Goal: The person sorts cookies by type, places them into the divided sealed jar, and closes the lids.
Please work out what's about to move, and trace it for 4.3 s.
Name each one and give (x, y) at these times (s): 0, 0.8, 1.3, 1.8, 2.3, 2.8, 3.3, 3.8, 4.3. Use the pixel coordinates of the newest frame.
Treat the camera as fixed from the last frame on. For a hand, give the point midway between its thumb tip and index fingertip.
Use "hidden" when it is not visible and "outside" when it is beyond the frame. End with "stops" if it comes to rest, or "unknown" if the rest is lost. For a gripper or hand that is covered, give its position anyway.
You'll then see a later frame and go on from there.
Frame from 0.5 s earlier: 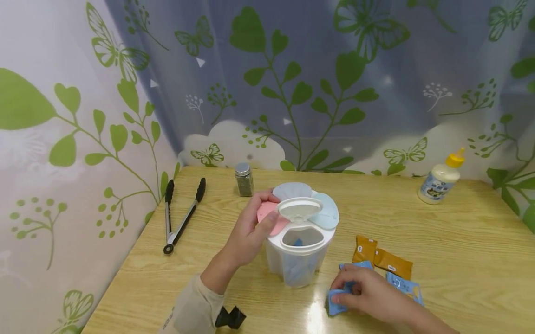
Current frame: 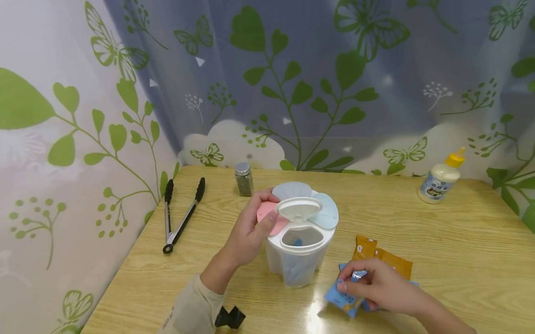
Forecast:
blue cookie packet: (344, 297) (349, 264) (332, 224) (306, 225) hidden hidden hidden hidden hidden
right hand: (337, 281) (346, 244) (339, 208) (318, 215) (320, 217) (339, 216) (349, 232) (345, 251) (341, 266)

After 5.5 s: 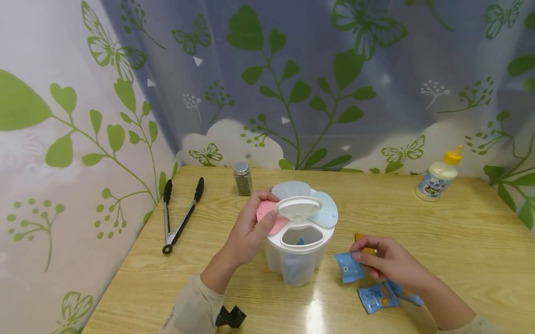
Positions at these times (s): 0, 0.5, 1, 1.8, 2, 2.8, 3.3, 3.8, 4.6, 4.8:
blue cookie packet: (350, 267) (352, 264) (346, 242) (297, 239) hidden hidden hidden hidden hidden hidden
right hand: (349, 250) (354, 245) (355, 220) (314, 218) (320, 220) (351, 238) (356, 259) (361, 280) (355, 287) (358, 289)

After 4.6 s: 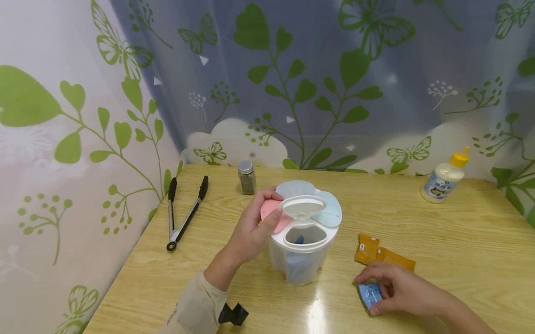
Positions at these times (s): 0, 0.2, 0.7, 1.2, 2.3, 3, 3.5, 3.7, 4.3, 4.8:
blue cookie packet: (371, 296) (372, 296) (374, 288) (370, 286) (357, 263) (338, 225) (313, 225) (302, 239) stops
right hand: (358, 287) (361, 289) (359, 277) (362, 273) (358, 248) (340, 212) (316, 214) (315, 217) (328, 229) (355, 237)

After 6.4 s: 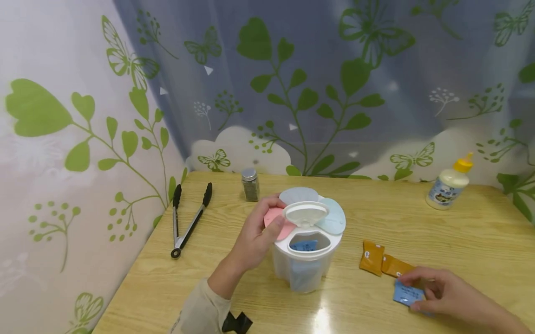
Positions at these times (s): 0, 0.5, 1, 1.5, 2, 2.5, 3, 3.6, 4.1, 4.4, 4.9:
blue cookie packet: (410, 295) (410, 293) (412, 300) (392, 284) (376, 266) (357, 258) (326, 223) (309, 236) (305, 244) hidden hidden
right hand: (400, 284) (397, 286) (399, 280) (388, 271) (376, 257) (361, 248) (331, 219) (316, 233) (331, 215) (331, 221) (318, 215)

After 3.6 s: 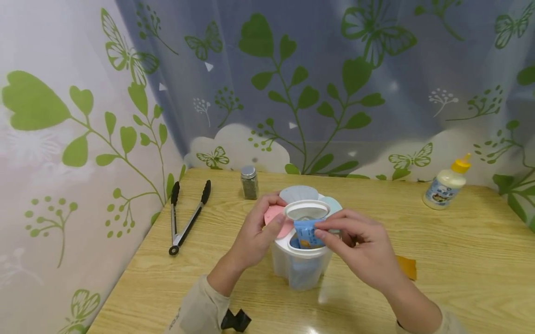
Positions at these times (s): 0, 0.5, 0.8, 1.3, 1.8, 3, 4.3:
left hand: (285, 209) (284, 209) (283, 208) (293, 214) (292, 217) (297, 215) (290, 209)
right hand: (316, 231) (331, 214) (331, 220) (318, 214) (322, 214) (325, 220) (360, 230)

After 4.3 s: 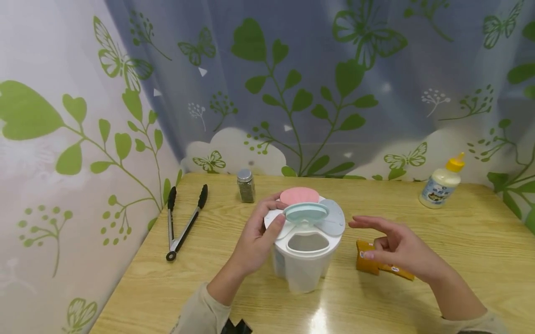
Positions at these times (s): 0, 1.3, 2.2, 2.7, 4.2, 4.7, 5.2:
orange cookie packet: (367, 257) (367, 255) (364, 246) (369, 240) (314, 229) hidden hidden
right hand: (357, 231) (364, 245) (363, 233) (370, 224) (317, 215) (325, 216) (345, 219)

